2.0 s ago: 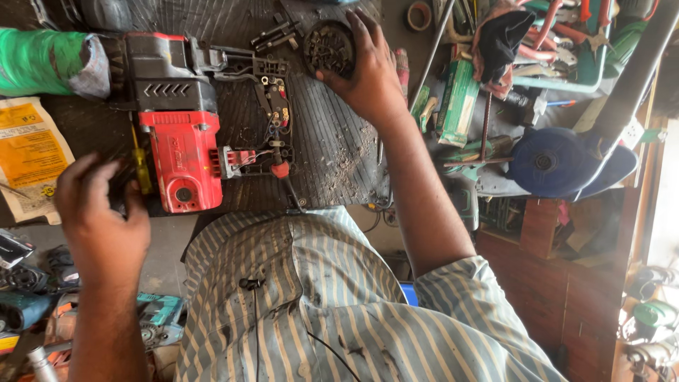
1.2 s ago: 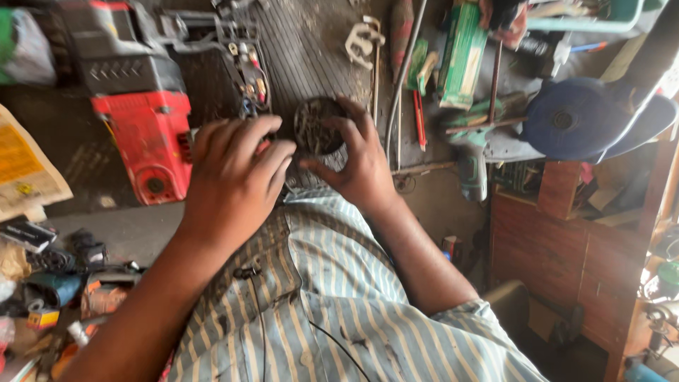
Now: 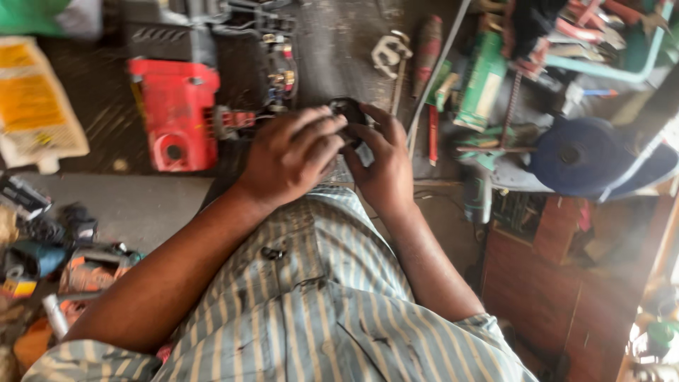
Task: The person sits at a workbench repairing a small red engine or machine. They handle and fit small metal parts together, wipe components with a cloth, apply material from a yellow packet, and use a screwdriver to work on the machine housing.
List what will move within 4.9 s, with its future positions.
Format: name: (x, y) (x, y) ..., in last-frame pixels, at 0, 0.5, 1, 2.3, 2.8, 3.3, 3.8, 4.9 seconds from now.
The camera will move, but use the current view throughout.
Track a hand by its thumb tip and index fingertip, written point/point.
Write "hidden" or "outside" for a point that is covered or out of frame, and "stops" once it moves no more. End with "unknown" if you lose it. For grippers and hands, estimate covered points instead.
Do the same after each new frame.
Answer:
black plastic cover cap: hidden (182, 168) (174, 143) hidden hidden (171, 150) stops
left hand: (336, 147)/(334, 136) (201, 185)/(193, 182) (166, 173)/(170, 163) (194, 162)/(219, 102) (171, 167)/(192, 125) (287, 148)/(297, 134) (321, 116)/(327, 105) (335, 117)/(328, 112)
right hand: (348, 152)/(350, 124) (255, 181)/(253, 165) (185, 177)/(171, 155) (189, 187)/(205, 97) (259, 172)/(292, 131) (343, 135)/(345, 124) (340, 129)/(338, 118) (354, 118)/(350, 113)

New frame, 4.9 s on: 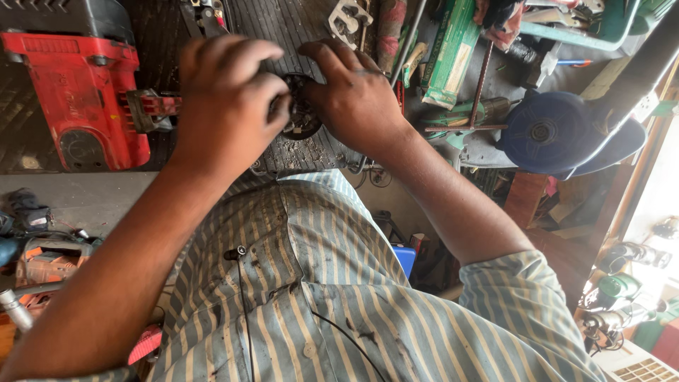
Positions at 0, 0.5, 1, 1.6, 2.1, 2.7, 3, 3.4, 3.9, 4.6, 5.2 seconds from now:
left hand: (284, 100)/(275, 94) (245, 165)/(238, 152) (174, 208)/(166, 194) (60, 184)/(42, 170) (82, 185)/(60, 166) (79, 185)/(48, 167) (79, 178)/(56, 165) (88, 175)/(65, 158) (91, 175)/(74, 158) (91, 176)/(59, 163) (92, 181)/(69, 158)
right hand: (308, 99)/(304, 92) (301, 105)/(308, 98) (307, 95)/(306, 95) (289, 102)/(280, 90) (133, 181)/(118, 168) (108, 176)/(87, 166) (101, 174)/(83, 166) (100, 176)/(89, 168) (98, 180)/(78, 166) (96, 176)/(77, 161) (109, 177)/(98, 163)

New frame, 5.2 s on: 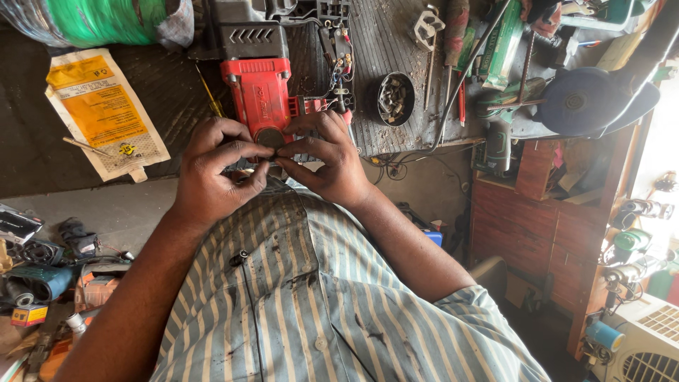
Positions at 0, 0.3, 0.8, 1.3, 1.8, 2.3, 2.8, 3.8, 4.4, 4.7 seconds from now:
large screwdriver with pink-red wrapped handle: (455, 40) (455, 40) (455, 40) (455, 40) (455, 40) (456, 20) (428, 30) (292, 80) (290, 74) (286, 76)
left hand: (271, 169)/(263, 151) (275, 165)/(259, 153) (273, 166)/(261, 149) (281, 158)/(262, 154) (270, 158)/(269, 150) (271, 164)/(267, 163) (270, 161)/(262, 157) (387, 208)/(415, 216) (389, 161)/(405, 137) (386, 155)/(394, 108)
right hand: (283, 164)/(285, 152) (281, 166)/(283, 147) (281, 166)/(293, 158) (473, 120)/(484, 118) (472, 99)/(478, 93) (454, 6)/outside (618, 10)/outside (274, 161)/(260, 156) (275, 162)/(263, 155) (277, 164)/(266, 158)

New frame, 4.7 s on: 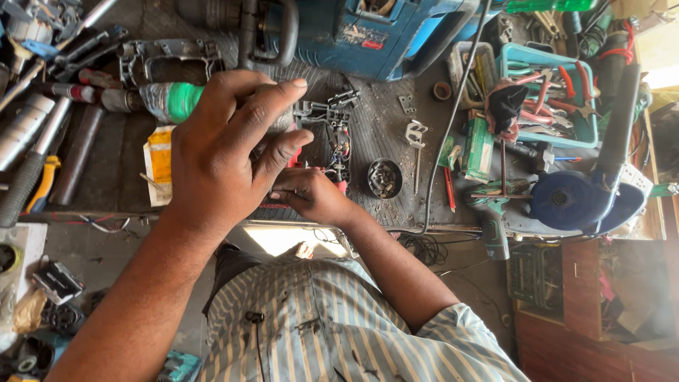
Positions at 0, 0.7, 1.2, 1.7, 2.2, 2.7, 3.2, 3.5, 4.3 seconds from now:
large screwdriver with pink-red wrapped handle: (278, 119) (265, 156) (269, 160) (262, 174) (263, 175) (262, 190) (231, 144) (240, 174) (254, 155)
left hand: (312, 136)/(296, 85) (291, 158)/(275, 140) (284, 157)/(266, 133) (263, 180)/(267, 167) (252, 150)/(270, 155) (256, 220)/(253, 231) (230, 133)/(228, 126) (226, 159)/(219, 185) (249, 119)/(263, 155)
right hand: (274, 199)/(267, 194) (279, 202)/(274, 196) (281, 202)/(271, 192) (279, 206)/(273, 198) (270, 207)/(270, 195) (278, 208)/(270, 193) (275, 210)/(274, 191) (281, 210)/(275, 197) (286, 207)/(282, 194)

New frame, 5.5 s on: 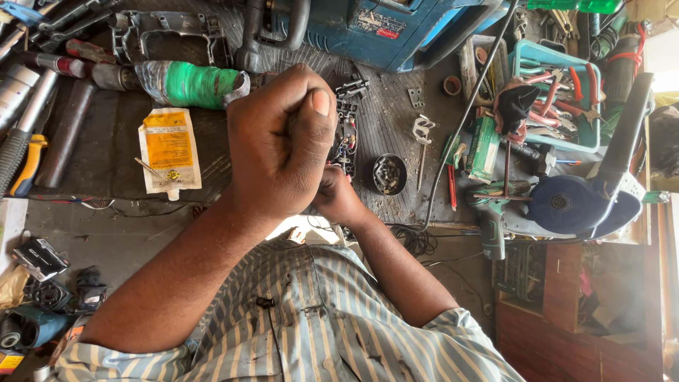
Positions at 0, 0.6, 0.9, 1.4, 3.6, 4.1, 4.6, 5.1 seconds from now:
large screwdriver with pink-red wrapped handle: (297, 122) (299, 179) (300, 175) (305, 175) (306, 171) (293, 167) (291, 203) (317, 218)
left hand: (325, 98)/(323, 130) (316, 153)/(326, 143) (342, 171)/(329, 157) (350, 174)/(336, 141) (319, 179)/(322, 193) (306, 166)/(317, 175) (340, 158)/(331, 184) (322, 186)/(323, 191)
right hand: (299, 192)/(294, 186) (291, 198)/(290, 174) stops

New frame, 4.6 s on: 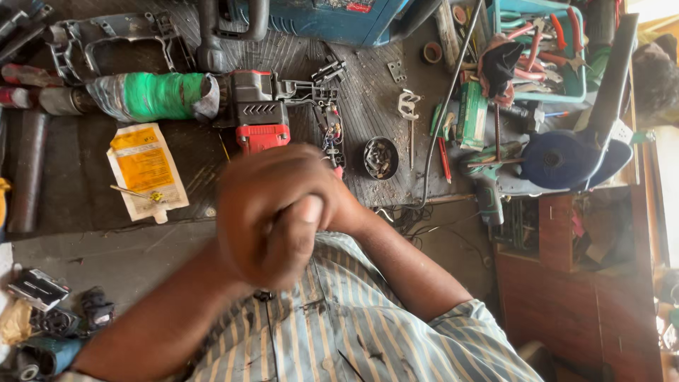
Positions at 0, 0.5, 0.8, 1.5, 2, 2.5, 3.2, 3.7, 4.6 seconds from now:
large screwdriver with pink-red wrapped handle: (286, 214) (315, 224) (314, 160) (23, 134) (26, 148) stops
yellow and white spout packet: (146, 171) (146, 171) (146, 171) (146, 171) (146, 171) (142, 171) (126, 192) stops
thin applicator stick: (132, 192) (132, 192) (132, 192) (132, 192) (130, 194) (128, 199) (114, 213) (129, 230) (112, 240)
left hand: (337, 188)/(331, 216) (320, 208)/(320, 211) (304, 196)/(314, 158) (56, 196)/(29, 164) (117, 198)/(112, 189) (116, 207)/(109, 199) (102, 230)/(94, 219) (119, 245)/(112, 233) (101, 252)/(94, 240)
right hand: (291, 221)/(284, 188) (297, 206)/(290, 192) (300, 208)/(293, 194) (234, 247)/(237, 225) (190, 203)/(192, 200) (169, 192)/(172, 186) (163, 208)/(163, 189) (164, 211)/(164, 182) (167, 210)/(160, 176)

